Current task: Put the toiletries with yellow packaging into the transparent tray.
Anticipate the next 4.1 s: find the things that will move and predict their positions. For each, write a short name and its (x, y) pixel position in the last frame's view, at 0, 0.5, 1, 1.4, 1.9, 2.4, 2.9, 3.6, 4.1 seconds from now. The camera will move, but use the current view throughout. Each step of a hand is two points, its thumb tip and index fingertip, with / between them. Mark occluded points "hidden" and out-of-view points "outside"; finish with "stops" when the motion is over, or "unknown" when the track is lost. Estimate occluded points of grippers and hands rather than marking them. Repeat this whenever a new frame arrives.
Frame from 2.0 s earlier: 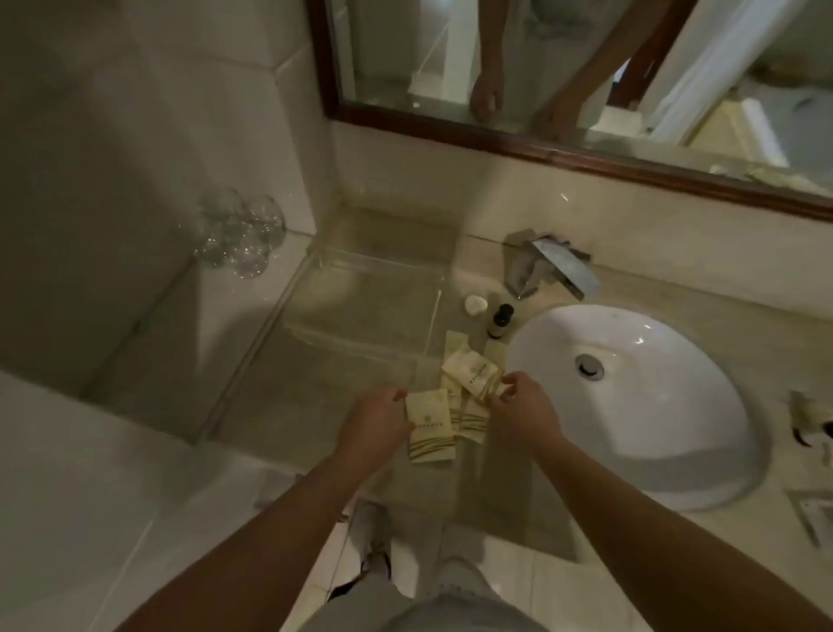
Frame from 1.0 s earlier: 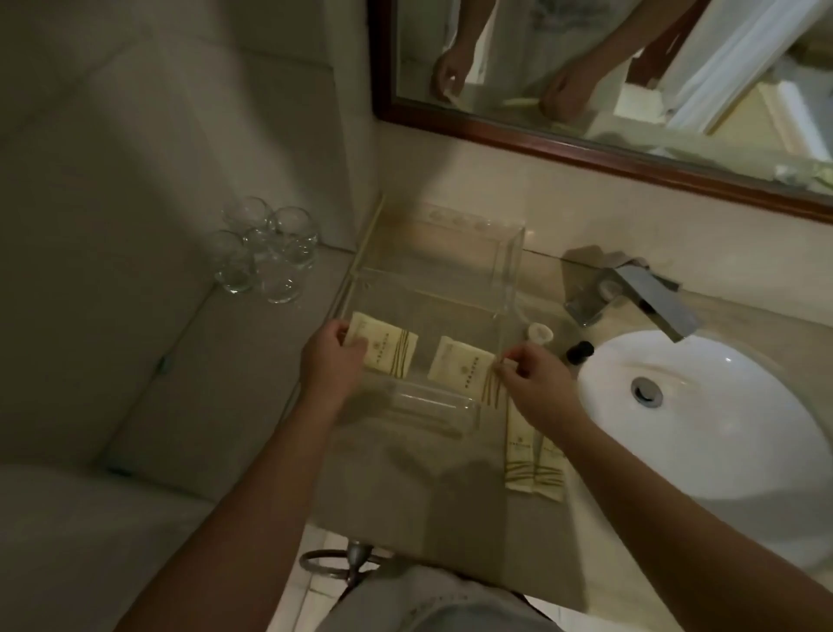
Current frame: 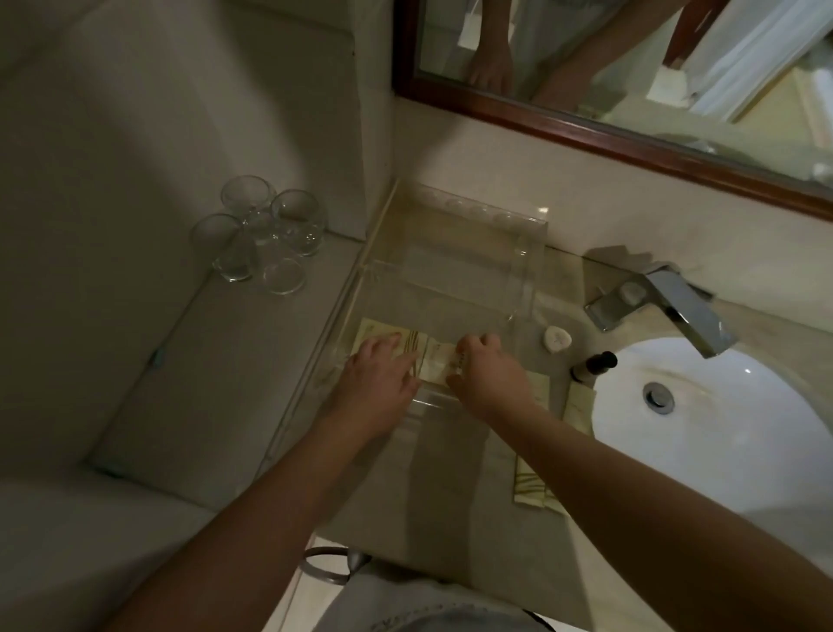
long yellow packet: (531, 450) (531, 450) (548, 444) (489, 426) (423, 307) stops
long yellow packet: (574, 424) (574, 424) (596, 460) (581, 452) (520, 352) (504, 362) (441, 330) (419, 324) (418, 322)
left hand: (416, 376)/(415, 349) (550, 456)/(531, 447) (545, 470)/(524, 456) (506, 444)/(501, 450) (443, 319)/(449, 326) (422, 298)/(433, 306) (410, 381)/(405, 358) (435, 369)/(430, 332) (446, 397)/(449, 357)
right hand: (447, 371)/(460, 346) (572, 444)/(607, 435) (583, 472)/(614, 460) (611, 459)/(620, 473) (540, 375)/(537, 355) (527, 360)/(528, 353) (481, 341)/(478, 331) (462, 335)/(474, 345) (461, 334)/(472, 335)

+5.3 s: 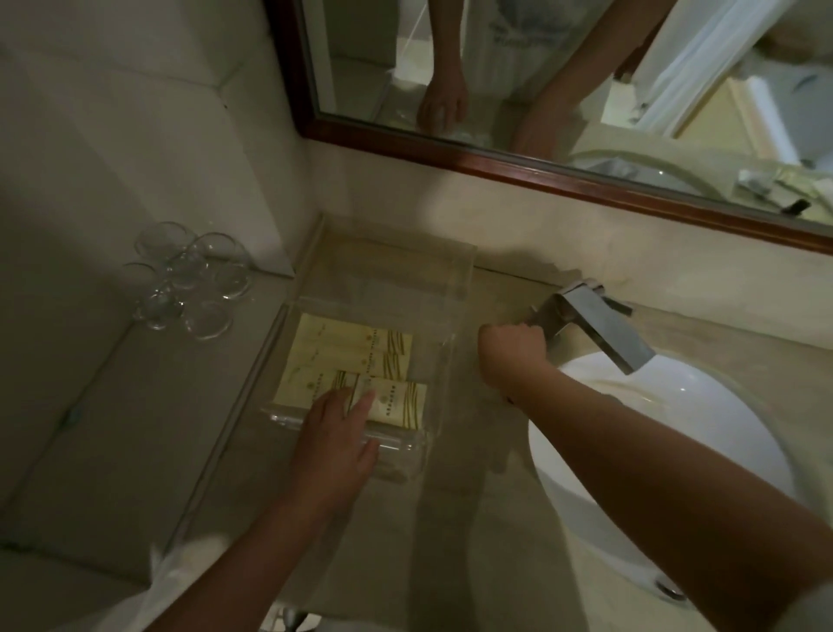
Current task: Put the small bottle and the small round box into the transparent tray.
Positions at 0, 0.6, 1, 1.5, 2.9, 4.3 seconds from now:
small round white box: hidden (460, 355) (434, 387) (427, 360) (424, 346) (424, 346)
small dark bottle with white label: (525, 388) (525, 388) (525, 388) (525, 388) (331, 360) (301, 358)
left hand: (374, 437)/(366, 389) (446, 419)/(431, 368) (441, 402)/(435, 365) (431, 378)/(427, 351) (313, 421)/(308, 402) outside
right hand: (497, 354)/(495, 353) (450, 351)/(475, 373) (441, 371)/(445, 393) (556, 397)/(582, 387) (329, 367)/(329, 338) outside

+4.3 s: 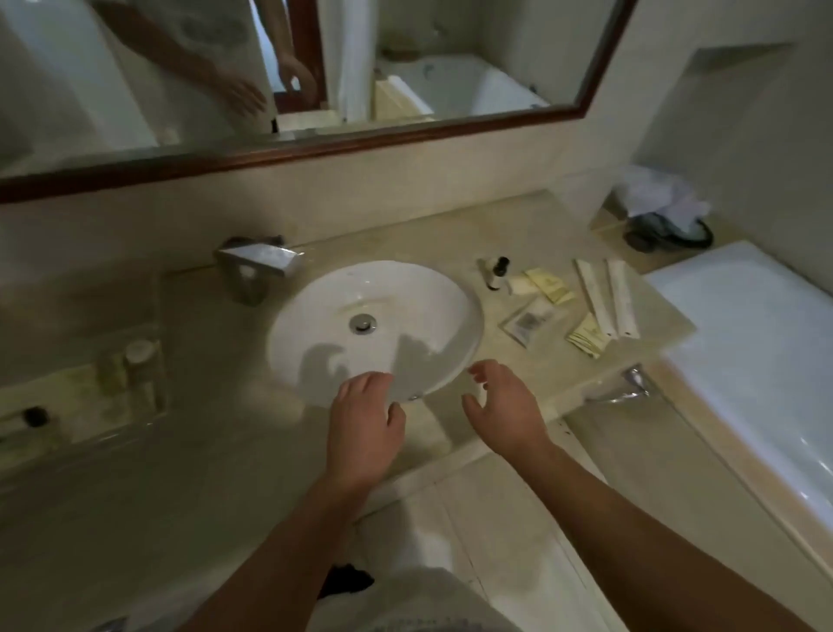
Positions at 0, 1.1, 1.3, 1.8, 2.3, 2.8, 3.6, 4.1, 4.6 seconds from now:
small dark bottle with white label: (497, 274) (519, 254) (516, 258) (466, 283) (275, 518) (93, 505) (69, 391) (86, 395) (96, 399)
small round white box: (496, 263) (496, 263) (496, 263) (479, 271) (300, 387) (185, 393) (133, 360) (138, 365) (144, 370)
left hand: (390, 408)/(390, 382) (514, 269)/(508, 268) (510, 271)/(506, 271) (461, 287)/(448, 294) (277, 522)/(266, 518) (98, 507)/(91, 489) (60, 392)/(68, 377) (74, 395)/(76, 376) (79, 398)/(79, 380)
right hand: (466, 398)/(471, 372) (536, 272)/(528, 258) (527, 268)/(513, 256) (486, 267)/(481, 264) (304, 398)/(299, 392) (179, 405)/(175, 402) (122, 370)/(111, 342) (118, 355)/(126, 349) (124, 366)/(134, 355)

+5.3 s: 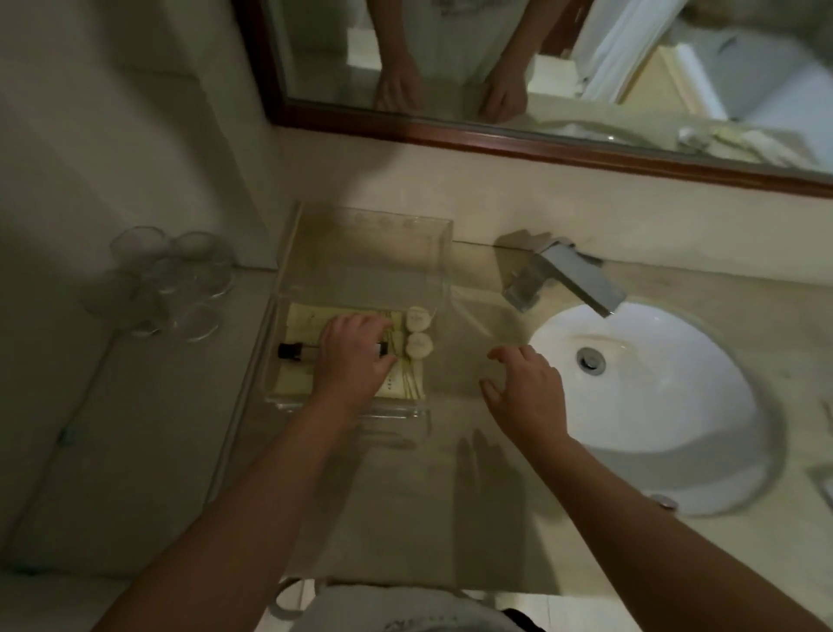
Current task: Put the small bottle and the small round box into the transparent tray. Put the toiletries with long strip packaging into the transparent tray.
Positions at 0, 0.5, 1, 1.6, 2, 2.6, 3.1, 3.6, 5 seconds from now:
long white strip packet: outside outside outside outside outside outside (591, 533) (421, 486) (329, 361)
long white strip packet: outside outside outside outside outside outside (640, 534) (469, 467) (358, 319)
left hand: (394, 357)/(389, 324) (771, 512)/(772, 469) outside outside outside outside (680, 606)/(668, 566) (465, 512)/(457, 497) (335, 366)/(332, 363)
right hand: (481, 377)/(489, 356) (819, 543)/outside outside outside outside outside (705, 605)/(704, 609) (515, 502)/(500, 501) (400, 326)/(405, 329)

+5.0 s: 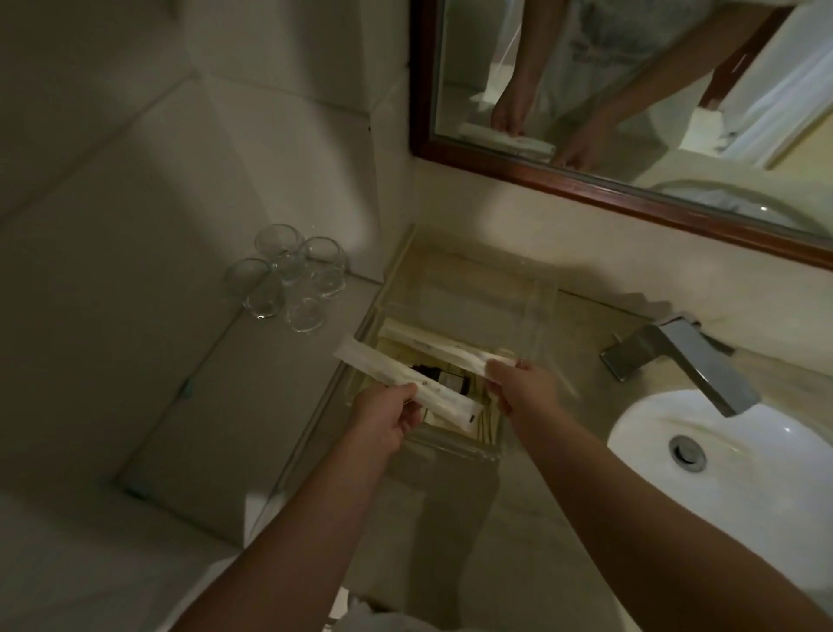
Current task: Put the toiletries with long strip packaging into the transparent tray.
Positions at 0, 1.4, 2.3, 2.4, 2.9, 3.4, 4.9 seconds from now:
long white strip packet: (409, 382) (408, 373) (427, 358) (436, 357) (446, 361) (443, 360) (433, 354)
left hand: (417, 390)/(414, 386) (416, 379)/(414, 380) (434, 364)/(432, 364) (443, 363)/(440, 364) (398, 347)/(397, 337) (404, 366)/(416, 349) (391, 339)/(373, 313)
right hand: (487, 367)/(491, 370) (500, 358)/(504, 360) (508, 364)/(505, 384) (496, 375)/(498, 385) (511, 380)/(506, 389) (501, 372)/(501, 377) (497, 376)/(490, 373)

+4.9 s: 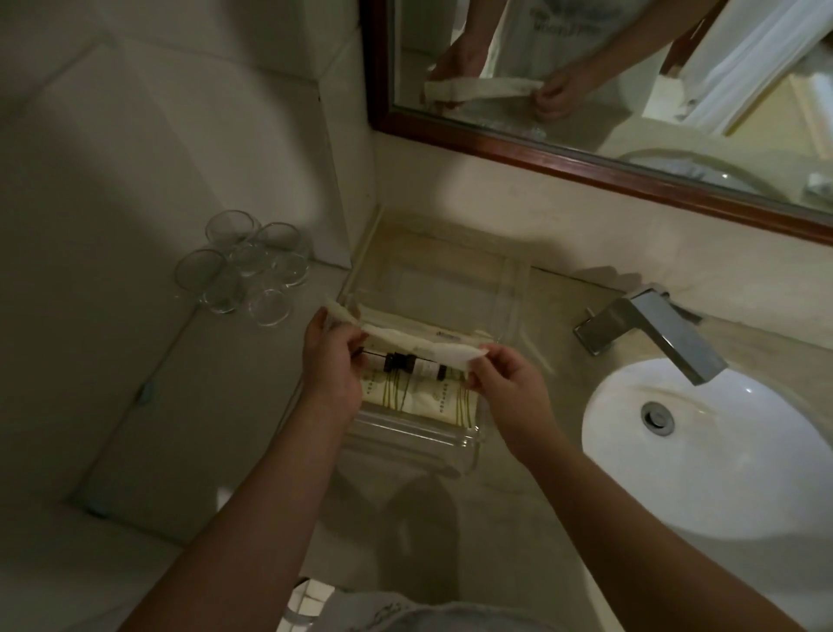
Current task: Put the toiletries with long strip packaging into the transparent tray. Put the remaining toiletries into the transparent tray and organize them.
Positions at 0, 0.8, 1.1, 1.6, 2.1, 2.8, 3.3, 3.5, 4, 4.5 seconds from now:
long white strip packet: (406, 343) (433, 381) (429, 374) (437, 365) (441, 353) (422, 344) (417, 347) (416, 349) (420, 358) (420, 358)
left hand: (361, 330)/(341, 303) (405, 345)/(409, 337) (389, 331)/(399, 329) (426, 344)/(432, 338) (423, 355)/(434, 344) (368, 334)/(378, 329) (416, 382)/(417, 345) (415, 386)/(419, 348) (408, 376)/(411, 351) (642, 502)/(644, 466)
right hand: (473, 361)/(465, 359) (439, 386)/(426, 384) (452, 389)/(436, 378) (446, 396)/(439, 397) (488, 350)/(483, 347) (469, 355)/(474, 369) (464, 358)/(480, 346) (463, 357)/(477, 346) (518, 403)/(527, 398) (766, 606)/(779, 598)

